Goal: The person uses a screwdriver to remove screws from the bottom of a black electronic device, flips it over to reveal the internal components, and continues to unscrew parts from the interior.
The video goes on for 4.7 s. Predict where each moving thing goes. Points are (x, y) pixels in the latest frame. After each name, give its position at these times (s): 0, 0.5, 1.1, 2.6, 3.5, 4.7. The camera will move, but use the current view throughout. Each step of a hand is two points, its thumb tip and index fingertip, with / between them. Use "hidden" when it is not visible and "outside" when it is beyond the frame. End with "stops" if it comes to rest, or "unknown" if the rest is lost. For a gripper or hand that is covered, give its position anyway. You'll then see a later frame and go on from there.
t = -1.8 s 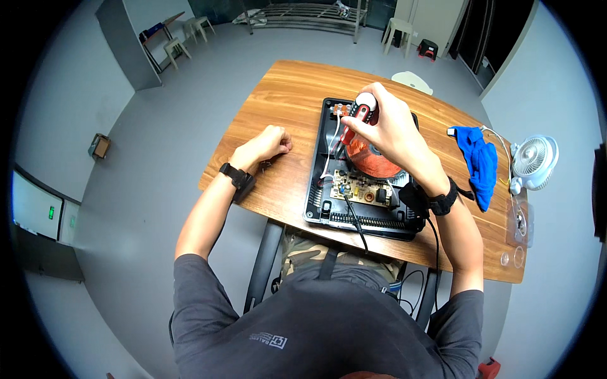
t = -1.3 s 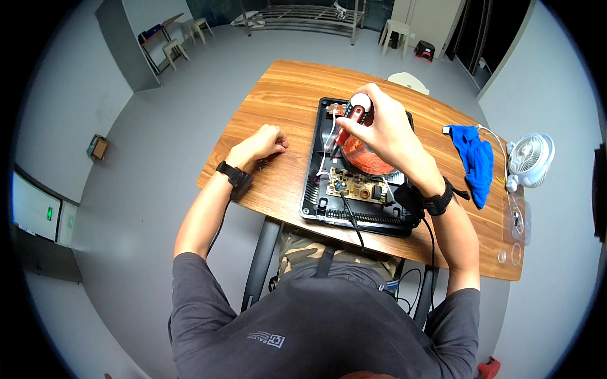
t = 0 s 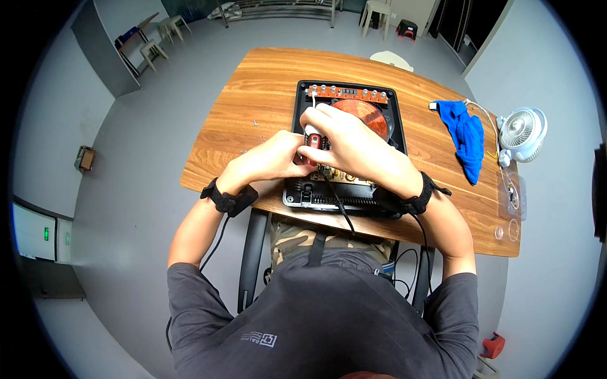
red and black screwdriver with white cap: (313, 145) (315, 146) (312, 147) (310, 148) (304, 140) (303, 137)
right hand: (305, 151)/(312, 128) (313, 158)/(314, 137) (311, 157)/(308, 136) (309, 158)/(310, 139) (296, 150)/(308, 132) (296, 140)/(310, 126)

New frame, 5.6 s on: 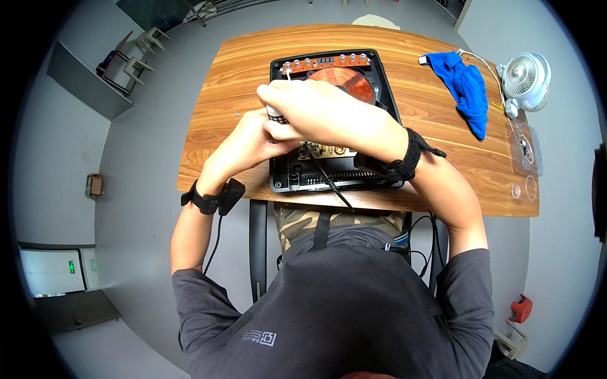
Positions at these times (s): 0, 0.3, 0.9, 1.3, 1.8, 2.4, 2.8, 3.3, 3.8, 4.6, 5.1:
red and black screwdriver with white cap: (276, 118) (279, 117) (272, 117) (276, 116) (265, 131) (270, 137) hidden hidden hidden (261, 118) (266, 117)
left hand: (291, 145)/(287, 133) (298, 149)/(291, 134) (291, 145)/(284, 132) (294, 142)/(289, 131) (292, 138)/(285, 120) (291, 146)/(288, 138) (283, 144)/(279, 133) (281, 148)/(278, 136) (287, 145)/(285, 132) (285, 141)/(279, 127) (282, 143)/(279, 132)
right hand: (268, 127)/(281, 104) (263, 129)/(290, 105) (265, 125)/(280, 106) (274, 124)/(275, 103) (266, 125)/(263, 110) (261, 124)/(269, 105) (258, 131)/(260, 111) (262, 134)/(257, 111) (265, 131)/(261, 112) (259, 128)/(255, 103) (263, 130)/(263, 102)

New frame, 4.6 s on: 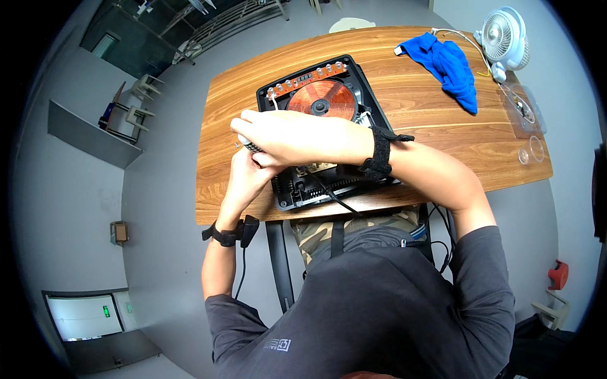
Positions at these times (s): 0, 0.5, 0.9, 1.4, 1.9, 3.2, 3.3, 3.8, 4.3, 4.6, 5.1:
red and black screwdriver with white cap: (253, 148) (256, 147) (256, 149) (261, 148) (263, 145) (234, 126) (230, 126) (269, 100) (294, 94) (313, 86) (418, 74)
left hand: (283, 163)/(275, 151) (280, 165)/(276, 155) (282, 163)/(278, 155) (282, 162)/(277, 152) (280, 163)/(275, 155) (280, 158)/(278, 150) (274, 155)/(273, 147) (246, 151)/(245, 147) (248, 151)/(249, 144) (246, 150)/(246, 143) (260, 141)/(260, 138)
right hand: (254, 157)/(245, 136) (257, 159)/(251, 133) (260, 158)/(250, 134) (262, 156)/(255, 133) (264, 157)/(252, 131) (245, 128)/(230, 90) (246, 126)/(232, 88) (288, 98)/(283, 61) (314, 88)/(307, 53) (331, 75)/(327, 42) (408, 52)/(413, 41)

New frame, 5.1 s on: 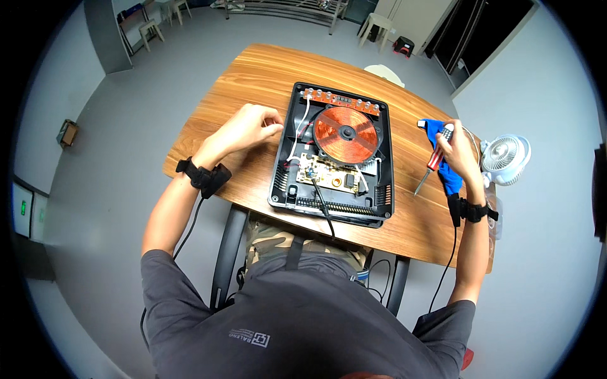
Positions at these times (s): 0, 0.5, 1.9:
red and black screwdriver with white cap: (437, 154) (414, 176) (414, 162)
left hand: (280, 129)/(279, 125) (296, 166)/(301, 157) (296, 162)/(295, 157)
right hand: (437, 133)/(444, 127) (413, 159)/(423, 156) (334, 186)/(328, 165)

